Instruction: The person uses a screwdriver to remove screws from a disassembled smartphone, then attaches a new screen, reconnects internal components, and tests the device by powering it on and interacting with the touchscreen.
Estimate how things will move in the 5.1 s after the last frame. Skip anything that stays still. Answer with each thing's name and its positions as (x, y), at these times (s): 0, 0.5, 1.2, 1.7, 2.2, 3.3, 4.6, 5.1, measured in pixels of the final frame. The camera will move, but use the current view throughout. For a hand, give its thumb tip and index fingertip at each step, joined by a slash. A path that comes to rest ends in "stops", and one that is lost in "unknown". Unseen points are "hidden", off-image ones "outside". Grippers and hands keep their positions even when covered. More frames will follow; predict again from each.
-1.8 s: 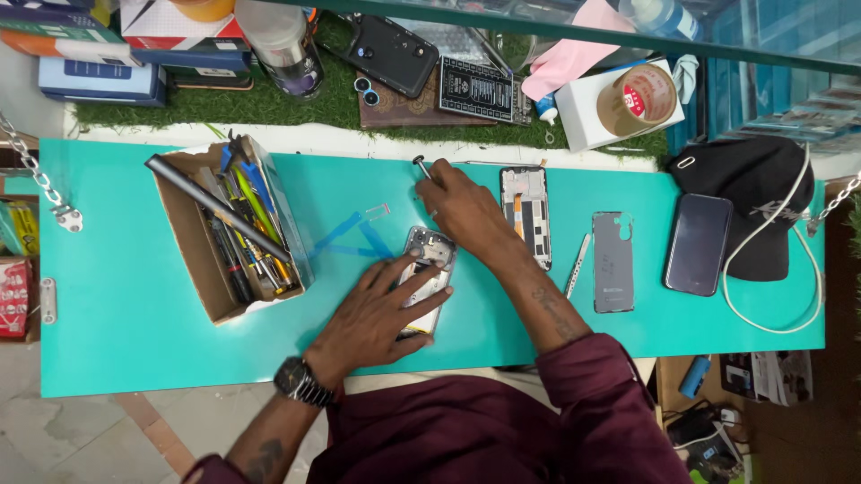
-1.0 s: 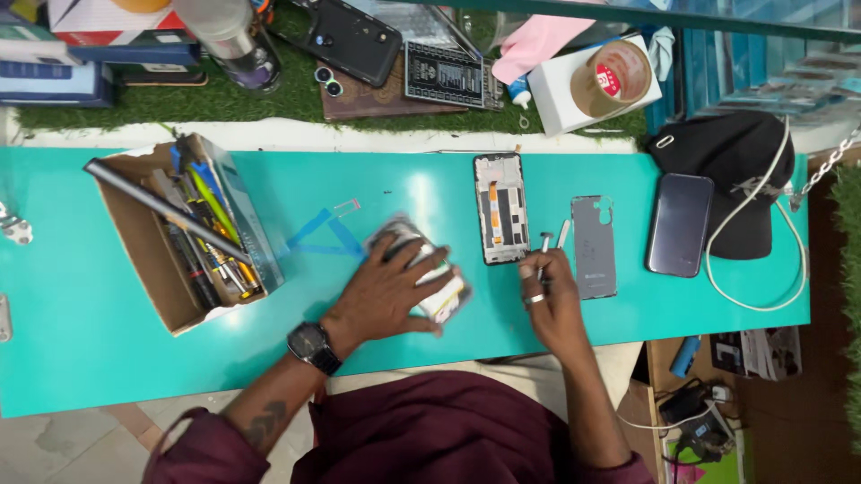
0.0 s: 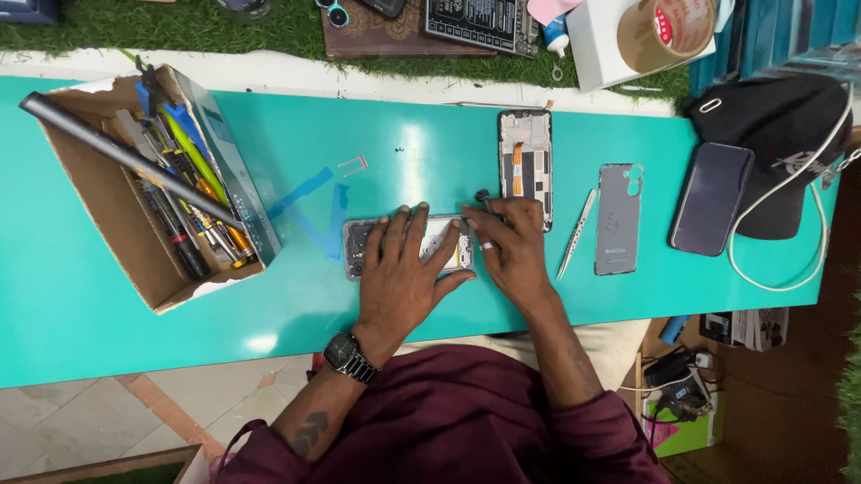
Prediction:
opened smartphone body: (408, 247) (421, 244) (415, 246) (414, 244) (418, 247) (417, 247) (433, 244) (417, 236)
precision screwdriver: (483, 207) (535, 196) (518, 198) (485, 216) (491, 196) (473, 199) (609, 252) (584, 245)
left hand: (472, 277)/(455, 222) (487, 274)/(469, 217) (480, 272)/(463, 218) (481, 273)/(462, 221) (488, 267)/(461, 218) (478, 260)/(458, 210) (420, 156)/(418, 147) (473, 222)/(469, 208)
right hand: (483, 229)/(469, 208) (521, 210)/(589, 172) (502, 212)/(552, 179) (482, 222)/(493, 196) (490, 212)/(493, 176) (480, 216)/(480, 182) (602, 258)/(664, 229) (575, 250)/(633, 217)

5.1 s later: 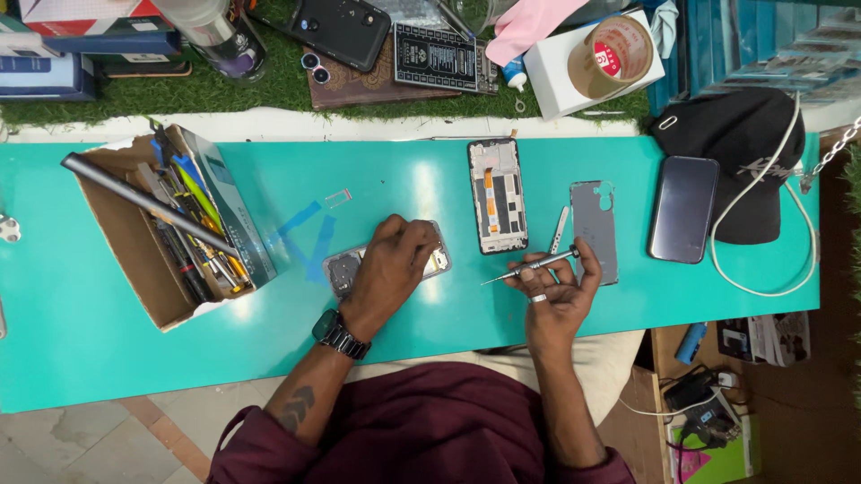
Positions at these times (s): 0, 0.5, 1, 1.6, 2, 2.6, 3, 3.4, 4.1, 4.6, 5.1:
opened smartphone body: (387, 261) (378, 265) (398, 241) (394, 237) (383, 262) (381, 256) (380, 252) (383, 249) (393, 235) (375, 242) (386, 239)
precision screwdriver: (535, 265) (513, 259) (468, 236) (457, 239) (470, 227) (459, 216) (450, 216) (488, 212) (483, 231) (477, 237) (473, 240)
left hand: (434, 247)/(429, 235) (431, 251)/(426, 237) (430, 253)/(426, 238) (418, 258)/(436, 236) (427, 249)/(443, 227) (411, 237)/(426, 211) (417, 236)/(427, 211) (430, 239)/(435, 234) (430, 243)/(422, 239) (431, 256)/(419, 234) (426, 251)/(412, 231)
right hand: (527, 270)/(577, 238) (508, 270)/(564, 238) (455, 262)/(516, 215) (442, 258)/(496, 216) (461, 245)/(498, 206) (451, 231)/(481, 192) (448, 232)/(467, 198) (475, 226)/(526, 188) (467, 248)/(528, 210) (461, 254)/(527, 220) (455, 258)/(511, 224)

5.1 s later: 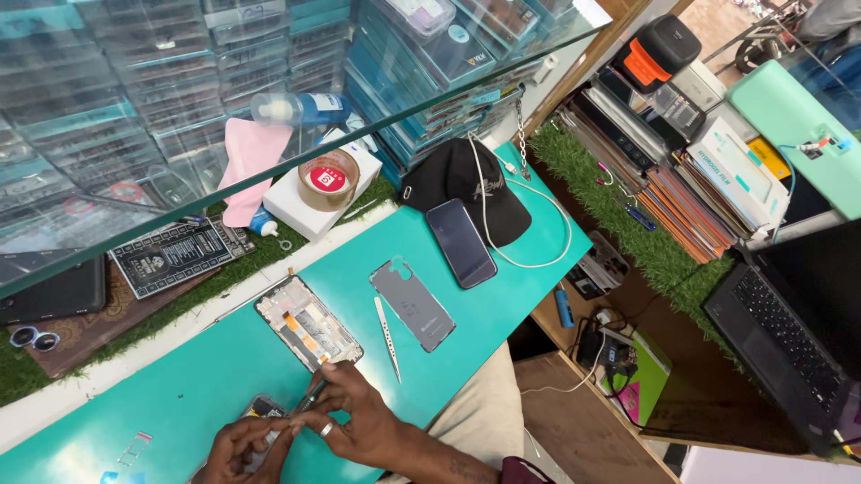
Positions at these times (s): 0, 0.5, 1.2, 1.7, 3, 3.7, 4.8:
opened smartphone body: (245, 441) (233, 475) (225, 478) (222, 480) (214, 470) outside (203, 480)
precision screwdriver: (309, 397) (311, 382) (296, 384) (296, 384) (290, 370) (279, 379) (256, 376)
left hand: (291, 423)/(264, 416) (278, 434)/(270, 405) (267, 439)/(263, 413) (267, 441)/(260, 415) (259, 425)/(252, 418) (252, 433)/(245, 431) (244, 433)/(238, 417)
right hand: (309, 420)/(328, 364) (319, 403)/(302, 403) (307, 400)/(302, 361) (308, 398)/(308, 353) (295, 408)/(288, 401) (292, 410)/(281, 408) (270, 416)/(266, 402)

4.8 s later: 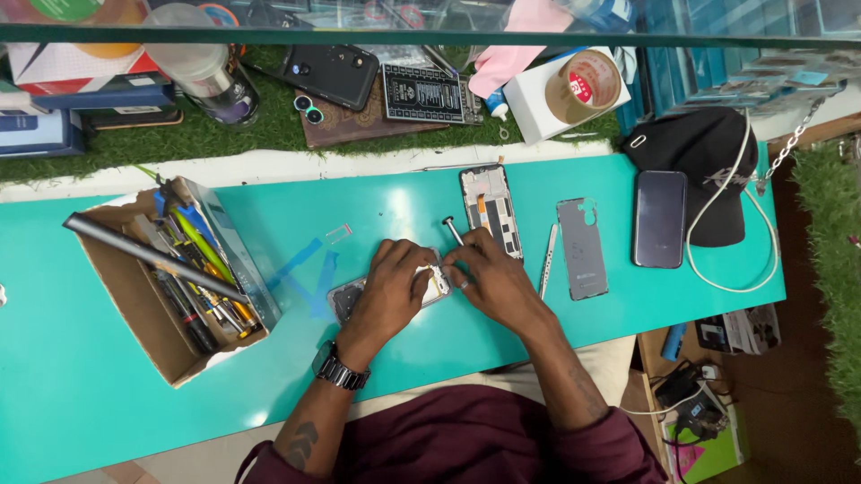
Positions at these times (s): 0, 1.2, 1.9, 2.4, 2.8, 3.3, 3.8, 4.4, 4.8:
precision screwdriver: (455, 237) (465, 253) (488, 249) (486, 249) (486, 248) (476, 258) hidden hidden hidden
left hand: (427, 276)/(432, 261) (423, 275)/(429, 261) (434, 305)/(444, 283) (435, 307)/(441, 285) (436, 308)/(441, 286) (433, 308)/(437, 286) (427, 312)/(432, 298) (427, 318)/(427, 301) (433, 313)/(435, 293)
right hand: (450, 275)/(452, 262) (472, 280)/(453, 261) (474, 263)/(524, 224) (468, 264)/(520, 223) (468, 264)/(518, 223) (462, 274)/(498, 235) (450, 298)/(435, 282) (453, 312)/(442, 293) (448, 300)/(449, 272)

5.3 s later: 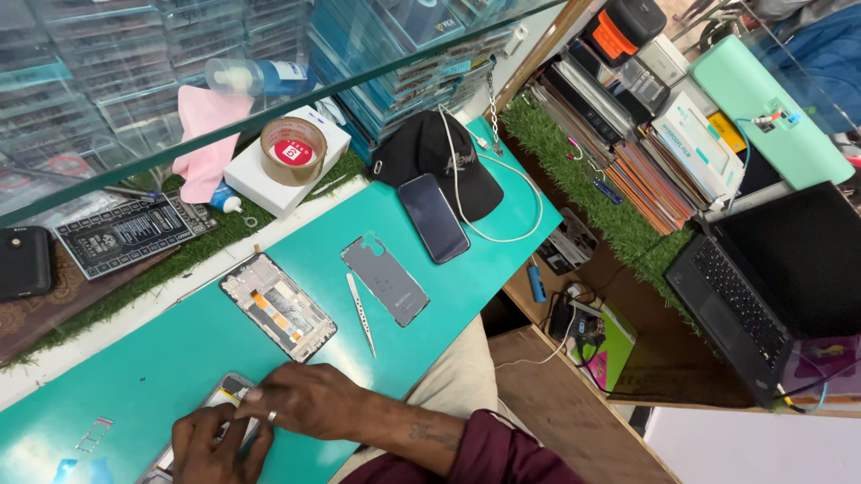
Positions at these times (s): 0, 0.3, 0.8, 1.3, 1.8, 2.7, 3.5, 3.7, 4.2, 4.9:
opened smartphone body: (204, 434) (204, 435) (192, 451) (191, 449) (202, 443) (191, 446) (192, 439) (195, 437) (202, 435) (214, 435)
precision screwdriver: hidden hidden hidden (316, 326) (355, 319) (312, 357) (244, 354) (239, 363) (235, 378) (248, 373)
left hand: (266, 424)/(256, 413) (264, 420)/(252, 405) (270, 421)/(254, 403) (233, 413)/(224, 397) (233, 391)/(235, 390) (273, 404)/(242, 396) (217, 396)/(211, 387) (218, 396)/(209, 388) (230, 392)/(209, 387) (154, 372)/(145, 359)
right hand: (263, 410)/(249, 387) (250, 409)/(247, 387) (270, 401)/(244, 389) (311, 346)/(340, 298) (340, 340)/(373, 289) (304, 375)/(333, 321) (254, 365)/(254, 330) (250, 373)/(235, 345) (251, 376)/(233, 352) (249, 377)/(245, 351)

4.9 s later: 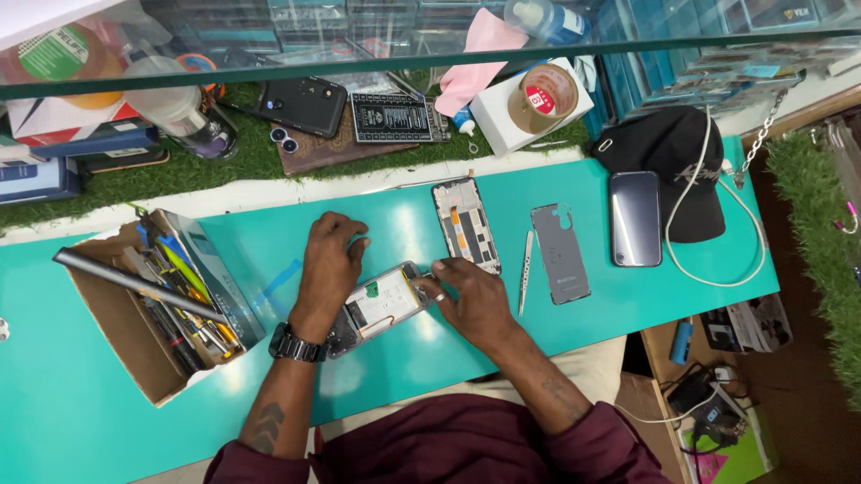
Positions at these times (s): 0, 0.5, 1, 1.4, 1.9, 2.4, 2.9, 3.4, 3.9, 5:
precision screwdriver: (425, 278) hidden hidden hidden hidden (478, 268) (478, 281) (469, 284) (450, 285) (489, 270)
left hand: (366, 239)/(366, 226) (360, 236)/(360, 224) (353, 242)/(354, 229) (374, 281)/(372, 260) (396, 285)/(390, 281) (401, 291)/(399, 286) (430, 306)/(412, 300) (432, 307)/(412, 296) (409, 317)/(411, 306) (414, 313)/(416, 305)
right hand: (424, 282)/(432, 259) (427, 293)/(431, 275) (410, 291)/(402, 275) (416, 295)/(410, 275) (431, 291)/(428, 276) (458, 285)/(511, 247) (459, 294)/(513, 257) (451, 301)/(501, 265) (443, 301)/(473, 265) (469, 284)/(518, 247)

